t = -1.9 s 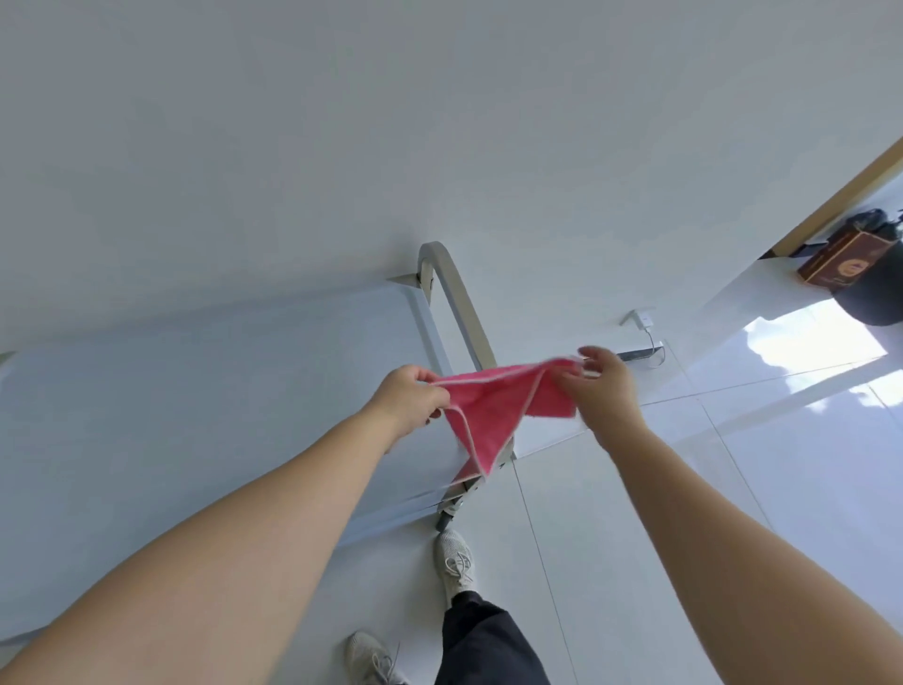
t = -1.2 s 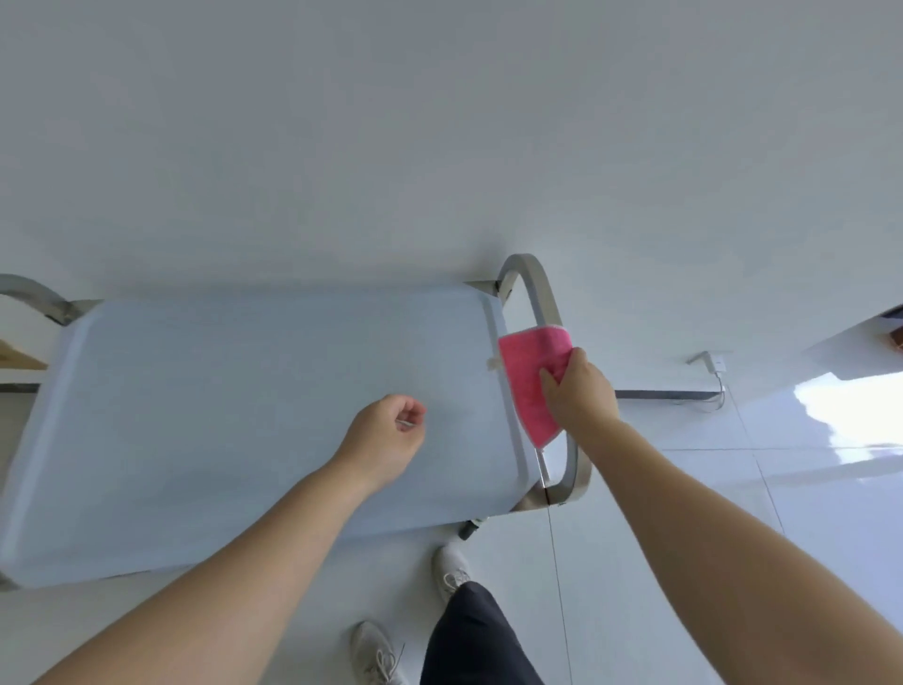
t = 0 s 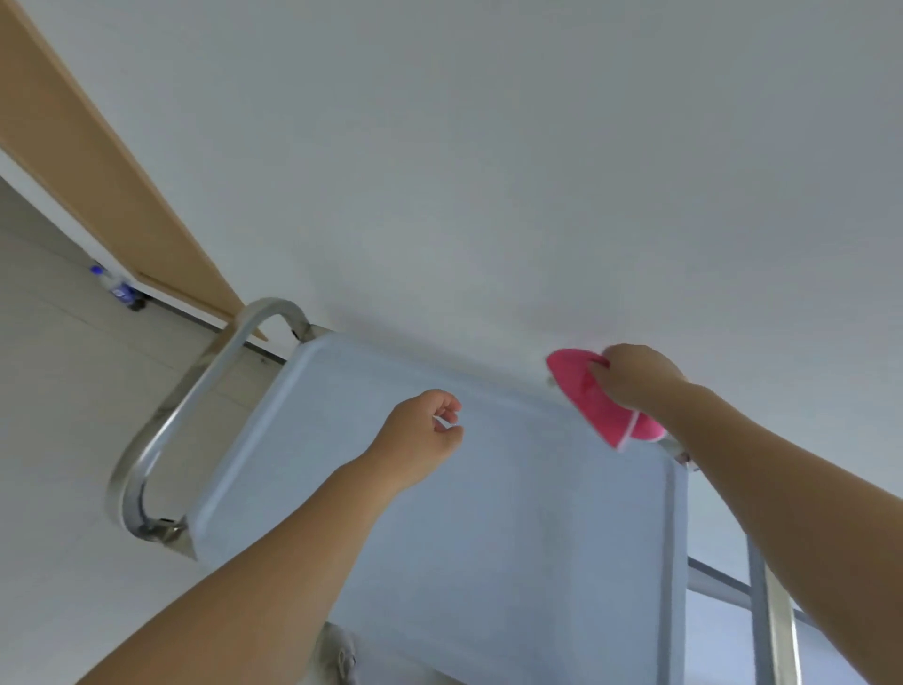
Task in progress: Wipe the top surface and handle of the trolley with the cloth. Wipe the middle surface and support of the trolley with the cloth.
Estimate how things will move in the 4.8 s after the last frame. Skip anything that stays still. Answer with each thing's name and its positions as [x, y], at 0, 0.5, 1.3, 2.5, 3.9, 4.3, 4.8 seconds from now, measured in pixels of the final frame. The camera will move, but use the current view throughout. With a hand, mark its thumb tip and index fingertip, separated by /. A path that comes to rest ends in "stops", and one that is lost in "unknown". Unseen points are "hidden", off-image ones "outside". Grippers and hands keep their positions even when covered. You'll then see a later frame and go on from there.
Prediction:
pink cleaning cloth: [595, 397] [285, 318] [288, 334] [174, 432] outside outside outside
left hand: [458, 427]/[461, 408] [262, 307]/[271, 284] [296, 303]/[288, 301] [165, 438]/[151, 393] outside outside outside
right hand: [594, 359]/[606, 382] [261, 281]/[287, 303] [326, 311]/[317, 300] [289, 457]/[279, 452] outside outside outside

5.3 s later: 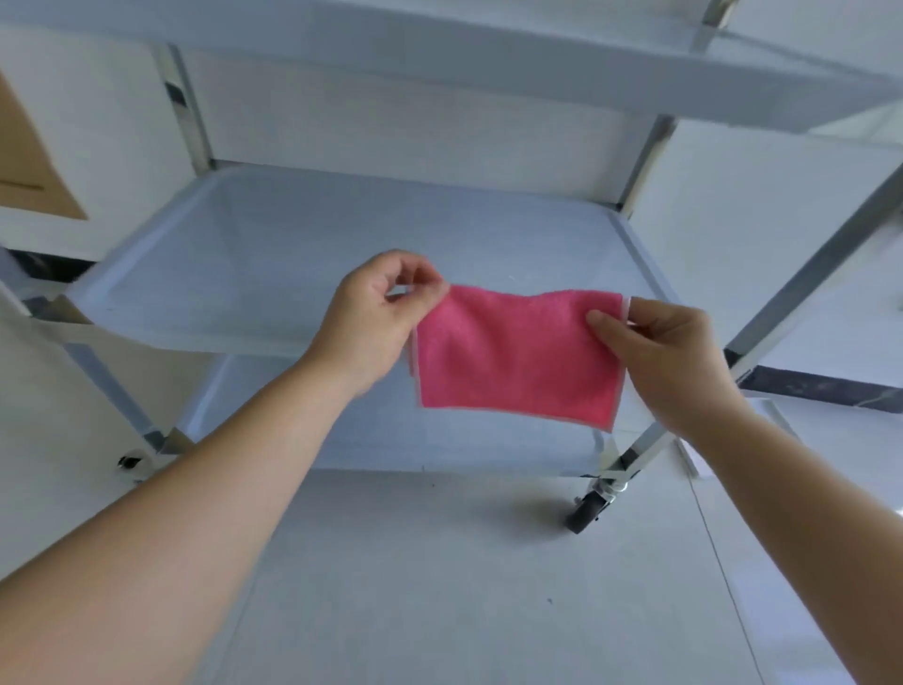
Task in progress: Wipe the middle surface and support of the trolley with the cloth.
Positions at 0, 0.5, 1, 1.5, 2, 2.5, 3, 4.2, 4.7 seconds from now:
pink cleaning cloth: [518, 353] [580, 354] [568, 345] [611, 305] [610, 264] [568, 301] [602, 290] [521, 270] [521, 339]
left hand: [443, 293]/[439, 279] [512, 307]/[514, 303] [471, 319]/[467, 329] [471, 326]/[472, 334] [453, 327]/[454, 331] [443, 352]/[450, 326] [438, 328]/[437, 335] [438, 320]/[430, 331] [421, 313]/[395, 327]
right hand: [590, 317]/[582, 329] [663, 335]/[655, 315] [555, 360]/[535, 319] [597, 299]/[586, 271] [596, 251]/[592, 237] [552, 292]/[544, 263] [585, 276]/[578, 251] [506, 261]/[494, 237] [502, 327]/[472, 301]

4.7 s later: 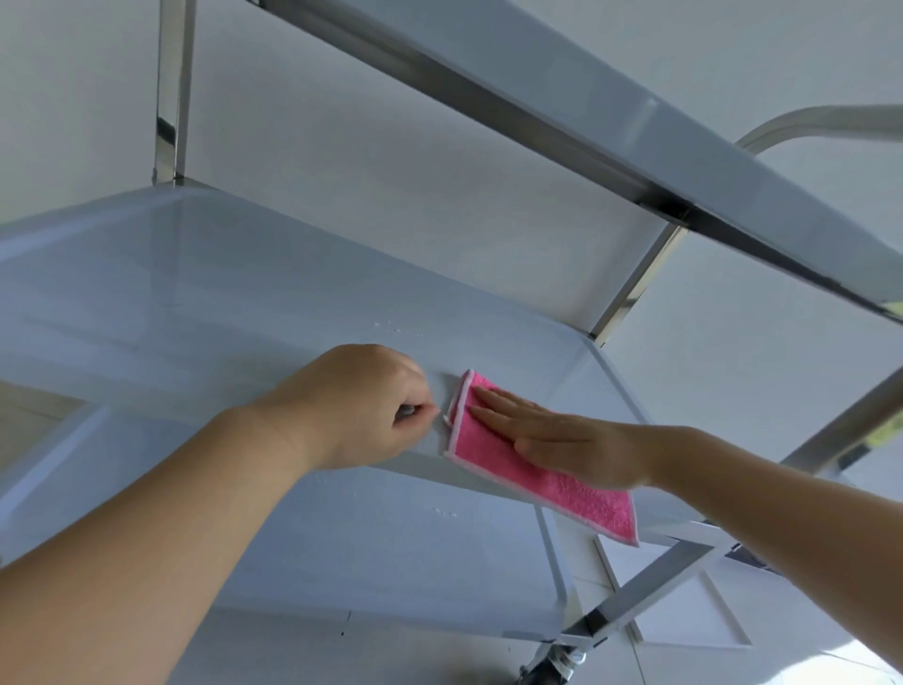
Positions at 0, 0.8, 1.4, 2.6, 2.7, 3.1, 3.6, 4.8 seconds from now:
pink cleaning cloth: [533, 459] [488, 356] [466, 312] [344, 418] [330, 399] [376, 306] [367, 270] [221, 342]
left hand: [430, 406]/[387, 417] [335, 373]/[315, 384] [284, 355]/[273, 371] [191, 330]/[174, 344] [169, 324]/[160, 339] [132, 310]/[129, 326] [125, 303]/[128, 319] [11, 271]/[21, 303]
right hand: [514, 440]/[475, 401] [476, 340]/[459, 319] [459, 292]/[455, 281] [312, 402]/[274, 348] [299, 385]/[258, 337] [357, 291]/[348, 268] [349, 247]/[355, 239] [180, 323]/[166, 278]

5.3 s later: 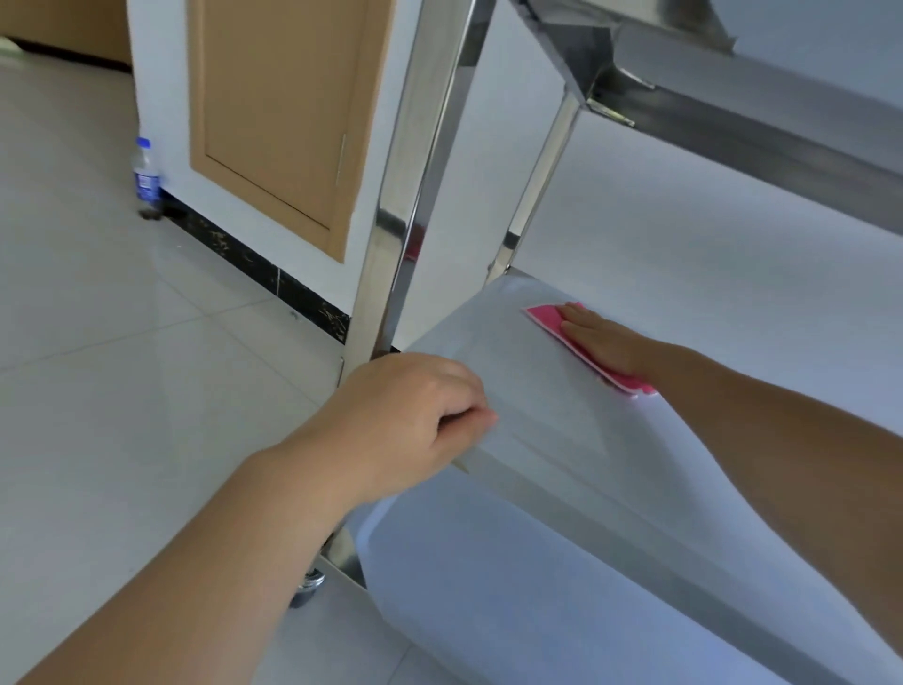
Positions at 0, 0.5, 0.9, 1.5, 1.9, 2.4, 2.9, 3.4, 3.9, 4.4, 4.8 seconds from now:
pink cleaning cloth: [581, 347] [539, 305] [524, 307] [505, 358] [479, 435] [470, 435] [447, 446] [468, 435] [442, 412] [498, 440] [655, 544]
left hand: [495, 407]/[473, 425] [467, 462]/[484, 413] [468, 456]/[483, 407] [427, 466]/[447, 412] [291, 481]/[339, 469] [301, 484]/[330, 480] [237, 531]/[271, 524] [211, 535]/[256, 518] [173, 578]/[220, 564] [277, 628]/[294, 625] outside
right hand: [563, 323]/[558, 305] [521, 280]/[518, 276] [504, 283]/[503, 267] [477, 334]/[464, 302] [434, 413]/[408, 345] [421, 412]/[399, 347] [400, 432]/[383, 351] [454, 447]/[405, 371] [393, 447]/[324, 391] [432, 487]/[371, 420] [585, 587]/[529, 515]

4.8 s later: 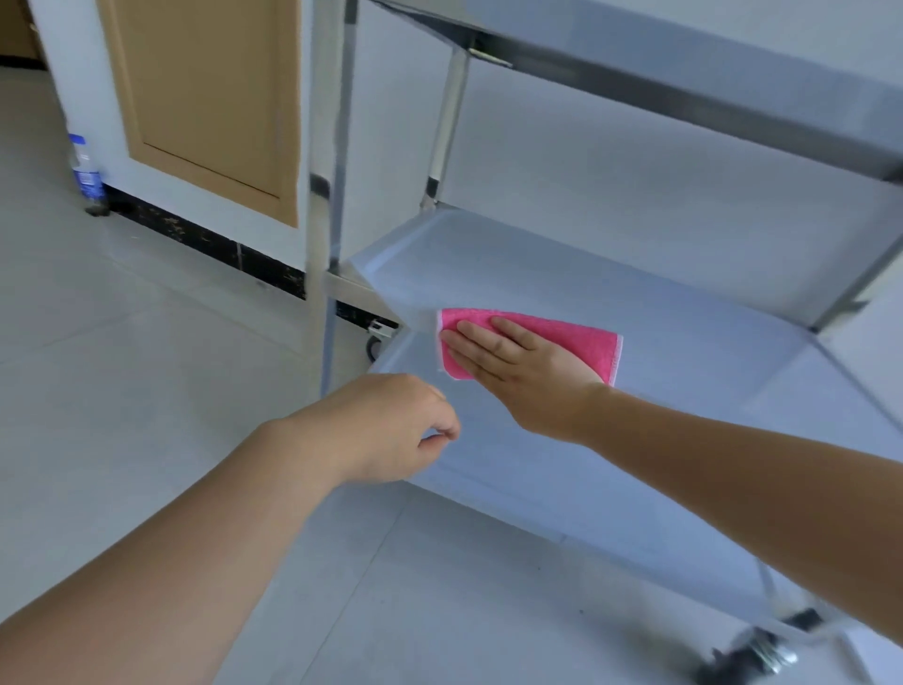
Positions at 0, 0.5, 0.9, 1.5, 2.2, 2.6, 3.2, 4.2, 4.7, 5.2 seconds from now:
pink cleaning cloth: [529, 346] [738, 429] outside outside outside outside outside outside outside [785, 337]
left hand: [450, 428]/[465, 431] [616, 477]/[626, 480] [770, 523]/[785, 529] [837, 529]/[859, 532] [902, 534]/outside outside outside [867, 512]/outside [831, 506]/[863, 517] [629, 403]/[650, 407]
right hand: [494, 385]/[449, 342] [706, 464]/[656, 423] outside/[868, 503] outside outside outside outside outside outside [816, 371]/[756, 352]

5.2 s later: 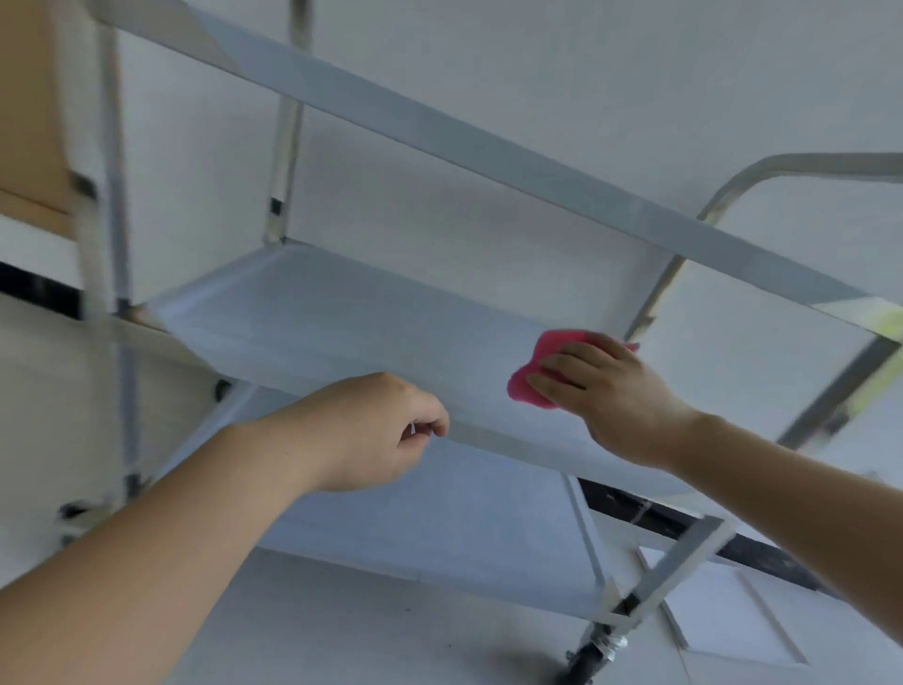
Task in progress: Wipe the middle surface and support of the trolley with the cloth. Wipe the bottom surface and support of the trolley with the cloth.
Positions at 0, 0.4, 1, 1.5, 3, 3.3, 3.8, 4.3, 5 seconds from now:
pink cleaning cloth: [553, 362] [215, 289] outside [76, 213] [117, 259] [81, 261] [249, 422] [378, 580] [502, 576]
left hand: [422, 433]/[444, 434] outside/[31, 373] outside outside outside outside [227, 431]/[244, 381] [372, 519]/[360, 531] [473, 550]/[462, 521]
right hand: [575, 388]/[535, 375] [239, 310]/[192, 308] [86, 49]/outside [116, 275]/[19, 211] [135, 333]/[135, 310] [100, 257]/[94, 288] [257, 435]/[256, 421] [390, 592]/[384, 567] [539, 562]/[522, 558]

